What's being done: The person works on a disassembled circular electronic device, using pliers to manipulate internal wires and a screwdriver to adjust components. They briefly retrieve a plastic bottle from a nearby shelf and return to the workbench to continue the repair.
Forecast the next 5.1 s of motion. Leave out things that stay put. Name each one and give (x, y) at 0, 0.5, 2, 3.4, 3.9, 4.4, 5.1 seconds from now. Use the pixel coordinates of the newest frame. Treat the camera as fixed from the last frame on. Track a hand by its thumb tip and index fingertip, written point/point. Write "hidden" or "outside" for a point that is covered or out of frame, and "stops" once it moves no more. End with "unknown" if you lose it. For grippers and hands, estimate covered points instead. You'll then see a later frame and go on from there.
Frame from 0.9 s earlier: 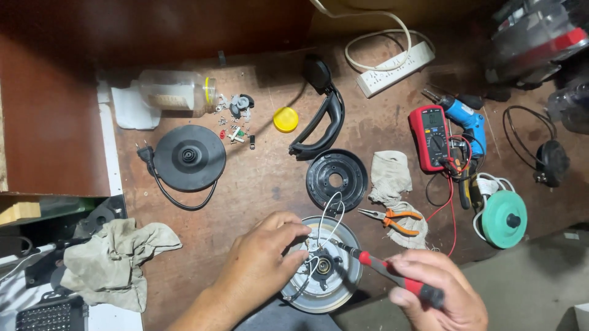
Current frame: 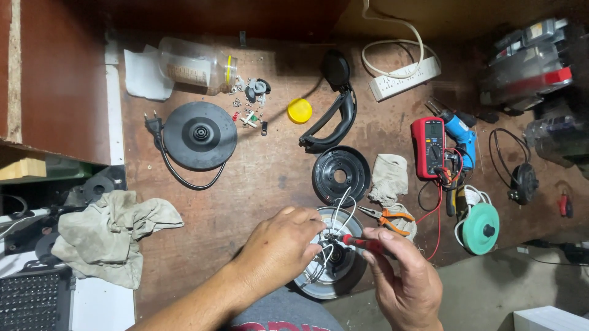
red and black screwdriver: (364, 244) (355, 243) (344, 240) (342, 239) (350, 242) (346, 243) (366, 252)
right hand: (365, 255)/(385, 235) (356, 255)/(366, 240) (358, 253)/(351, 235) (357, 257)/(349, 241) (352, 246)/(370, 243) (359, 266)/(359, 258) (358, 261)/(352, 248)

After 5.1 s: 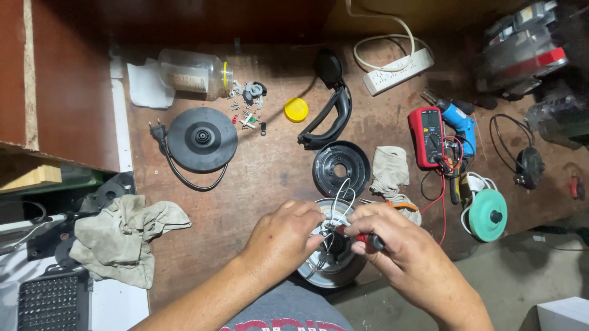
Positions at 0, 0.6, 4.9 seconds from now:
left hand: (319, 240)/(321, 220) (319, 242)/(317, 222) (233, 111)/(239, 112)
right hand: (352, 245)/(346, 234) (349, 235)/(347, 230) (362, 248)/(361, 239)

